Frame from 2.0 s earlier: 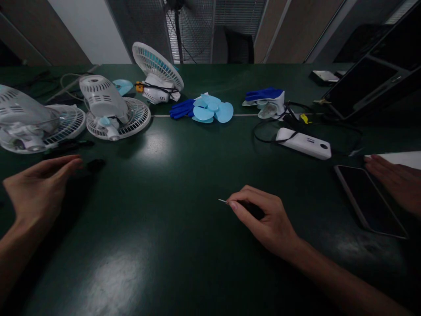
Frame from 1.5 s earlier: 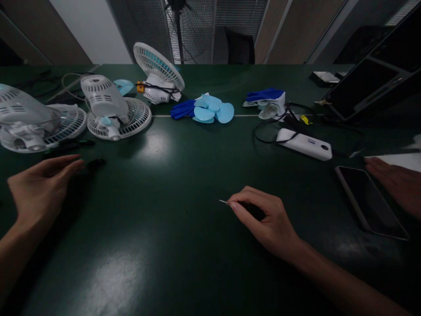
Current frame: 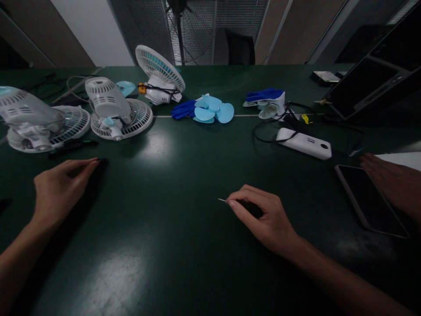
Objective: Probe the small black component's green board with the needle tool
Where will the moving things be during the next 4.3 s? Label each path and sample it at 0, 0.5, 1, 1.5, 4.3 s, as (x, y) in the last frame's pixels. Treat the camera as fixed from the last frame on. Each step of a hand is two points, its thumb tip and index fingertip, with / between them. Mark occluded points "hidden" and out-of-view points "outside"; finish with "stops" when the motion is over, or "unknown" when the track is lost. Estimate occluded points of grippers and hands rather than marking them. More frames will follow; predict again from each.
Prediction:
needle tool with black handle: (245, 205) (243, 205) (243, 207) (241, 220) (261, 186)
small black component with green board: (100, 163) (164, 176) (212, 214) (206, 214) (125, 173)
left hand: (98, 166)/(93, 162) (167, 184)/(168, 179) (209, 222)/(219, 213) (209, 218)/(215, 212) (91, 176)/(85, 171)
right hand: (233, 203)/(227, 206) (231, 203)/(226, 206) (233, 206)/(227, 207) (233, 219)/(229, 220) (250, 184)/(247, 185)

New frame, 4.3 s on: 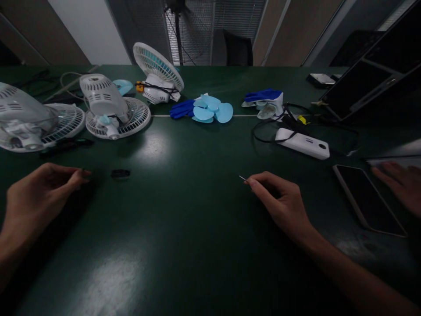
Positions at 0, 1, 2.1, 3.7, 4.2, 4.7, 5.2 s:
needle tool with black handle: (262, 186) (260, 185) (259, 186) (260, 187) (252, 196) (249, 211) (249, 210)
small black component with green board: (120, 174) (120, 174) (122, 172) (122, 172) (156, 184) (214, 207) (214, 207)
left hand: (86, 176)/(79, 172) (117, 176)/(119, 166) (117, 171)/(119, 168) (120, 173)/(117, 172) (156, 190)/(156, 181) (215, 214)/(219, 204) (216, 213)/(219, 208)
right hand: (251, 184)/(247, 185) (249, 183)/(245, 186) (248, 182)/(244, 186) (247, 185)/(243, 187) (241, 196)/(236, 194) (239, 211)/(234, 210) (241, 210)/(236, 211)

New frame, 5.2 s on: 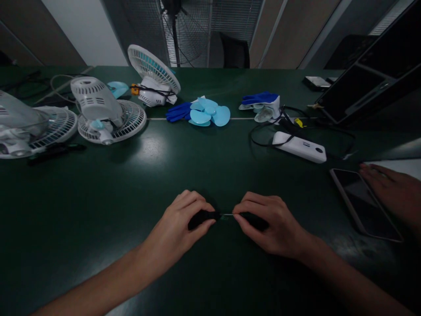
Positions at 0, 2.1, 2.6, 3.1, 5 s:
needle tool with black handle: (247, 218) (252, 206) stops
small black component with green board: (210, 216) (94, 176) (94, 176) (95, 174) (93, 180)
right hand: (239, 218)/(234, 218) (242, 205)/(237, 204) stops

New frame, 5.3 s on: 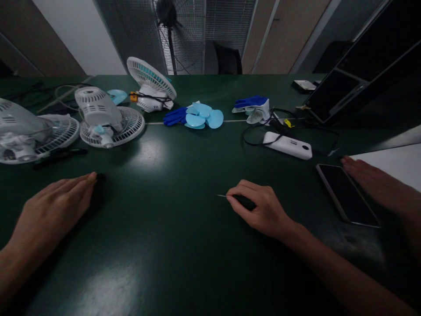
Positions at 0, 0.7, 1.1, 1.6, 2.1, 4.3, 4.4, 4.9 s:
needle tool with black handle: (239, 200) (241, 204) (239, 206) (238, 211) (243, 198) stops
small black component with green board: (99, 177) (207, 208) (204, 202) (206, 205) (182, 213) (110, 176) stops
left hand: (96, 192)/(98, 178) (210, 216)/(215, 210) (206, 208)/(211, 200) (207, 210)/(213, 204) (168, 217)/(184, 210) (101, 174)/(97, 167) (105, 175)/(102, 167) (106, 177)/(103, 171)
right hand: (231, 199)/(227, 198) (232, 205)/(227, 202) (231, 205)/(227, 205) (228, 207)/(221, 205) (232, 198)/(227, 195) stops

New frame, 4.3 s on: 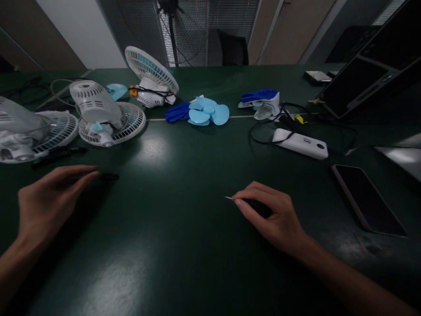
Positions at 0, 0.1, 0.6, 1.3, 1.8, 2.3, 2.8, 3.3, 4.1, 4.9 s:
needle tool with black handle: (251, 205) (251, 204) (250, 204) (249, 204) (250, 204) (248, 204) (245, 215) (241, 218) (243, 218) (239, 220)
small black component with green board: (109, 177) (109, 177) (110, 178) (112, 178) (112, 178) (121, 182) (212, 214) (207, 214) (208, 217) (205, 220)
left hand: (99, 176)/(95, 168) (104, 177)/(100, 168) (105, 179)/(102, 173) (109, 177)/(105, 173) (103, 188)/(109, 177) (118, 189)/(118, 180) (210, 223)/(218, 214) (209, 220)/(214, 216) (209, 224)/(214, 218) (209, 226)/(213, 217)
right hand: (239, 203)/(232, 201) (239, 203)/(232, 201) (239, 203)/(232, 202) (238, 202)/(231, 200) (237, 202)/(232, 201) (237, 204)/(230, 202) (236, 216)/(229, 213) (234, 218)/(227, 217) (234, 218)/(228, 217) (232, 219)/(223, 217)

